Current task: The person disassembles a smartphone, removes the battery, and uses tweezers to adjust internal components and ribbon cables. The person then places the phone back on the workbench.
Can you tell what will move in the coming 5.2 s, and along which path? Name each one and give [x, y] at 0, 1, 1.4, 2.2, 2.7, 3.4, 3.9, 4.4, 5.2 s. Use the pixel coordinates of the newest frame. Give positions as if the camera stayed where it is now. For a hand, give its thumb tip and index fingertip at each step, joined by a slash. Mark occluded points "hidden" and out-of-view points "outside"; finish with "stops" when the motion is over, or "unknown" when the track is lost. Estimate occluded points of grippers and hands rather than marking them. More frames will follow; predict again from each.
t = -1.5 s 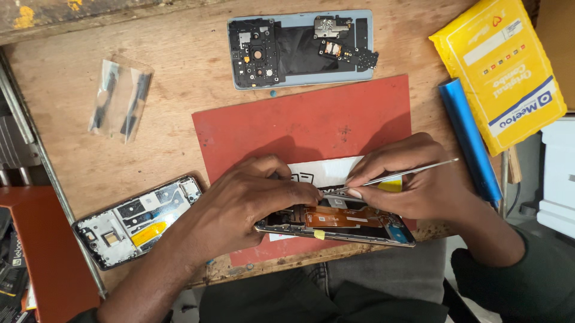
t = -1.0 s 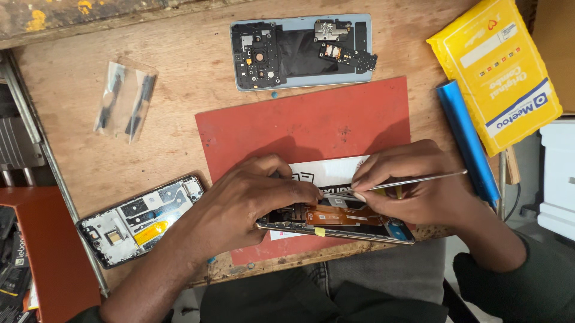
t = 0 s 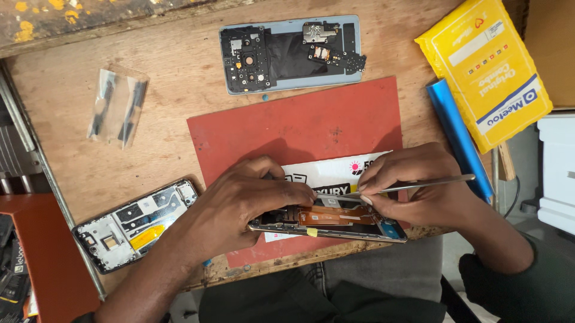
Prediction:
metal tweezers: [409, 187] [422, 188] [424, 187] [405, 185] [392, 180] [389, 158] [393, 155] [395, 152] [399, 155]
left hand: [263, 222]/[310, 198] [263, 224]/[310, 197] [265, 225]/[311, 197] [264, 223]/[311, 198] [266, 222]/[310, 197] [279, 231]/[322, 201] [269, 229]/[321, 194] [267, 227]/[320, 195] [270, 219]/[321, 193]
right hand: [367, 201]/[371, 192] [380, 204]/[384, 193] [382, 204]/[386, 193] [365, 203]/[363, 194] [352, 198]/[350, 189] [355, 184]/[354, 179] [362, 181]/[360, 177] [369, 180]/[364, 173] [373, 177]/[372, 172]

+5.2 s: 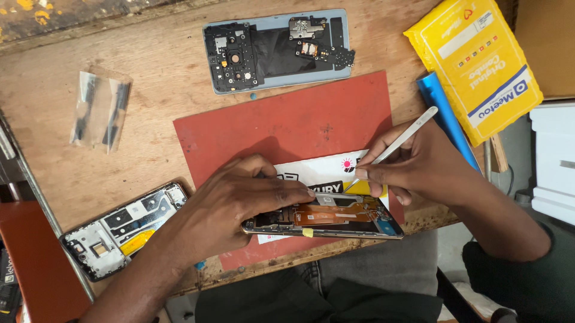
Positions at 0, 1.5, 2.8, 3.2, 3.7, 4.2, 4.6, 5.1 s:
metal tweezers: [390, 150] [379, 157] [379, 152] [381, 152] [382, 151] [384, 148] [384, 149] [385, 153]
left hand: [263, 220]/[312, 192] [266, 224]/[311, 194] [258, 227]/[311, 193] [260, 230]/[298, 195] [255, 221]/[301, 195] stops
right hand: [365, 173]/[363, 168] [343, 183]/[342, 174] [348, 179]/[347, 174] [351, 178]/[349, 175] [352, 175]/[350, 173] [356, 173]/[354, 172] [357, 176]/[356, 173] [355, 179]/[355, 176]

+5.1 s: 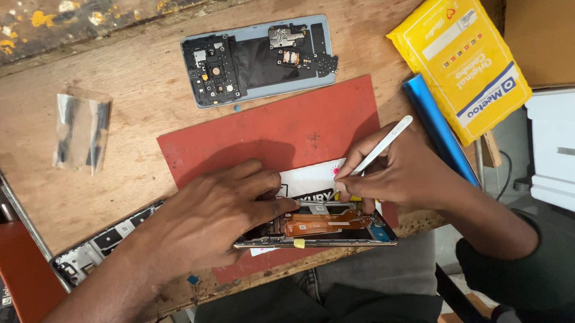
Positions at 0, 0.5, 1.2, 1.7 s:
open smartphone with orange ribbon cable: [315, 225] [316, 225] [314, 244] [319, 306]
metal tweezers: [371, 157] [372, 163] [415, 158] [455, 191]
left hand: [245, 237]/[292, 201] [243, 237]/[292, 200] [271, 259]/[297, 217] outside/[278, 294]
right hand: [343, 185]/[343, 182] [339, 189]/[339, 185] [384, 168]/[378, 160] [424, 193]/[414, 182]

